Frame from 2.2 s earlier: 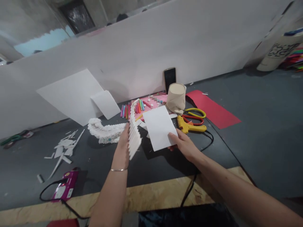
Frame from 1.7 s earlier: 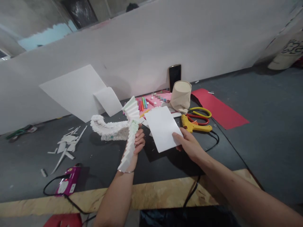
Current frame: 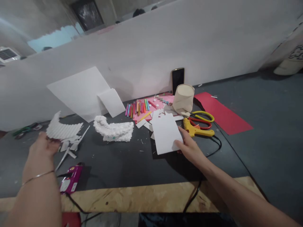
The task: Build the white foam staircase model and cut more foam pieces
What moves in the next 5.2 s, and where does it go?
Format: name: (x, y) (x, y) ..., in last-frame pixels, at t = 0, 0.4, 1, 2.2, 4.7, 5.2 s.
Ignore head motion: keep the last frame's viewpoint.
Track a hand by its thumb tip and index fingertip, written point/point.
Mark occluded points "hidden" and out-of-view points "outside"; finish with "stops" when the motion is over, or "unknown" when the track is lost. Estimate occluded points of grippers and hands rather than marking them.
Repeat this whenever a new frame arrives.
rectangular white foam sheet: (167, 134) (160, 156) (162, 166) (170, 174) stops
white foam staircase model with teal supports: (113, 130) (113, 130) (113, 130) (113, 130) (178, 139) (176, 142)
small white foam piece: (141, 124) (141, 124) (145, 124) hidden (145, 128) (147, 128)
right hand: (175, 142)/(176, 128) (175, 156)/(163, 139) (178, 169)/(169, 150) (145, 131)/(142, 129) unknown

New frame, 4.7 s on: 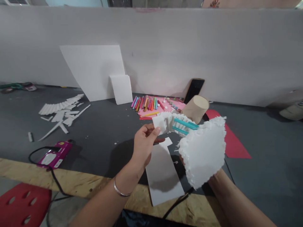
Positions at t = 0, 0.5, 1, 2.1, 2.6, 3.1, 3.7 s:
white foam staircase model with teal supports: (196, 145) (193, 148) (175, 156) (158, 175) (154, 174) (153, 175) (156, 174)
scissors with red and yellow handles: hidden hidden hidden (203, 131) (214, 131) (248, 144) (205, 148)
small white foam piece: (158, 124) (159, 124) (153, 125) (160, 140) (157, 139) stops
left hand: (161, 127)/(157, 130) (163, 128)/(156, 131) (156, 128)/(149, 130) (164, 143)/(155, 141) (158, 141)/(152, 139) stops

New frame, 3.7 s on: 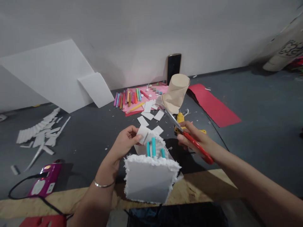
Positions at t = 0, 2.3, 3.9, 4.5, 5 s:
white foam staircase model with teal supports: (151, 169) (149, 127) (146, 127) (152, 133) (145, 124)
scissors with red and yellow handles: (184, 133) (186, 129) (182, 128) (208, 135) (208, 146)
small white foam piece: (143, 134) (160, 141) (160, 146) (183, 155) (170, 141)
left hand: (144, 136)/(138, 136) (151, 134)/(153, 137) (162, 136)/(158, 141) (174, 155)/(163, 153) (167, 145)/(158, 143)
right hand: (176, 137)/(178, 132) (171, 131)/(176, 126) (169, 140)/(175, 124) (198, 137)/(197, 129) (201, 148)/(199, 139)

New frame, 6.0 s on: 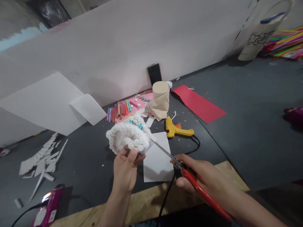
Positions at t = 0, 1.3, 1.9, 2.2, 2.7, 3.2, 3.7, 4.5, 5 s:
white foam staircase model with teal supports: (129, 136) (133, 139) (134, 138) (134, 136) (133, 143) (128, 144) (85, 141) (89, 147) (89, 147)
scissors with red and yellow handles: (184, 170) (181, 172) (181, 174) (184, 171) (168, 138) (163, 138) (187, 122) (192, 119) (178, 124)
small white foam piece: (148, 145) (152, 147) (153, 147) (149, 143) (147, 155) (135, 156) (90, 142) (127, 138) (134, 133)
left hand: (136, 149)/(134, 144) (141, 150)/(138, 147) (142, 149)/(139, 147) (138, 146)/(136, 145) (136, 154)/(137, 150) (122, 154)/(124, 152) (88, 140)/(87, 138) (129, 139)/(127, 139) (137, 136)/(133, 136)
right hand: (175, 179)/(175, 170) (170, 178)/(178, 177) (170, 177)/(176, 177) (173, 177)/(180, 176) (154, 147)/(159, 136) (150, 146)/(153, 136) (185, 124)/(185, 119) (189, 124)/(188, 116) (171, 127)/(172, 119)

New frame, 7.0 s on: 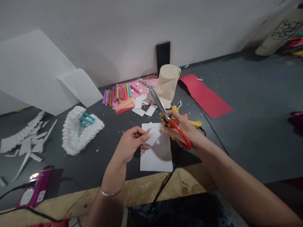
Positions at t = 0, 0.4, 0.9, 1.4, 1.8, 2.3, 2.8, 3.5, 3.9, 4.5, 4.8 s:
scissors with red and yellow handles: (169, 122) (167, 124) (170, 120) (170, 120) (173, 118) (173, 118) (174, 118) (172, 118) (172, 118) (169, 122) (166, 127)
small white foam piece: (152, 136) (152, 136) (156, 130) (156, 130) (157, 128) (157, 128) (157, 128) (156, 128) (155, 127) (153, 130) (146, 130)
left hand: (152, 135)/(146, 136) (153, 134)/(148, 133) (157, 138)/(153, 126) (156, 137)/(153, 125) (150, 131)/(149, 123) (150, 133)/(149, 126) (150, 133)/(149, 127) (152, 133)/(149, 128) (151, 132)/(149, 127) (152, 136)/(149, 129) (143, 130)/(141, 129)
right hand: (161, 132)/(164, 117) (159, 134)/(161, 119) (159, 130)/(164, 118) (160, 131)/(164, 119) (163, 126)/(164, 116) (162, 127)/(164, 116) (163, 127)/(164, 116) (160, 128)/(165, 115) (160, 128)/(164, 115) (159, 129)/(161, 122) (156, 138)/(159, 122)

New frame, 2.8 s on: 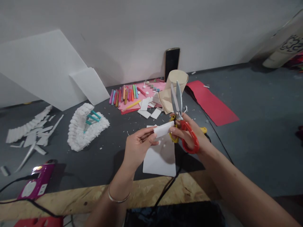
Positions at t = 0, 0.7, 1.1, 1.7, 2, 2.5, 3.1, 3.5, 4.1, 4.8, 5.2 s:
scissors with red and yellow handles: (181, 121) (180, 121) (180, 121) (176, 125) (174, 130) (168, 136) (169, 136) (171, 136) (179, 124) (182, 126) (178, 125)
small white foam piece: (163, 130) (163, 130) (162, 129) (160, 132) (153, 131) (148, 129) (148, 129) (149, 129) (163, 133) (159, 131) (161, 132)
left hand: (157, 134)/(156, 128) (159, 134)/(156, 129) (158, 134)/(155, 129) (159, 137)/(155, 130) (150, 131)/(147, 130) (147, 129)/(144, 126) (147, 129)/(144, 129) (147, 129)/(145, 127) (156, 139)/(165, 137) (157, 136)/(157, 131) (154, 138)/(162, 133)
right hand: (170, 129)/(171, 119) (167, 130)/(172, 118) (168, 130)/(171, 118) (166, 131)/(168, 125) (163, 139)/(166, 125) (162, 144)/(165, 130) (160, 148)/(165, 135) (163, 146)/(168, 133) (169, 127)/(170, 125) (169, 128)/(173, 121) (166, 132)/(171, 124)

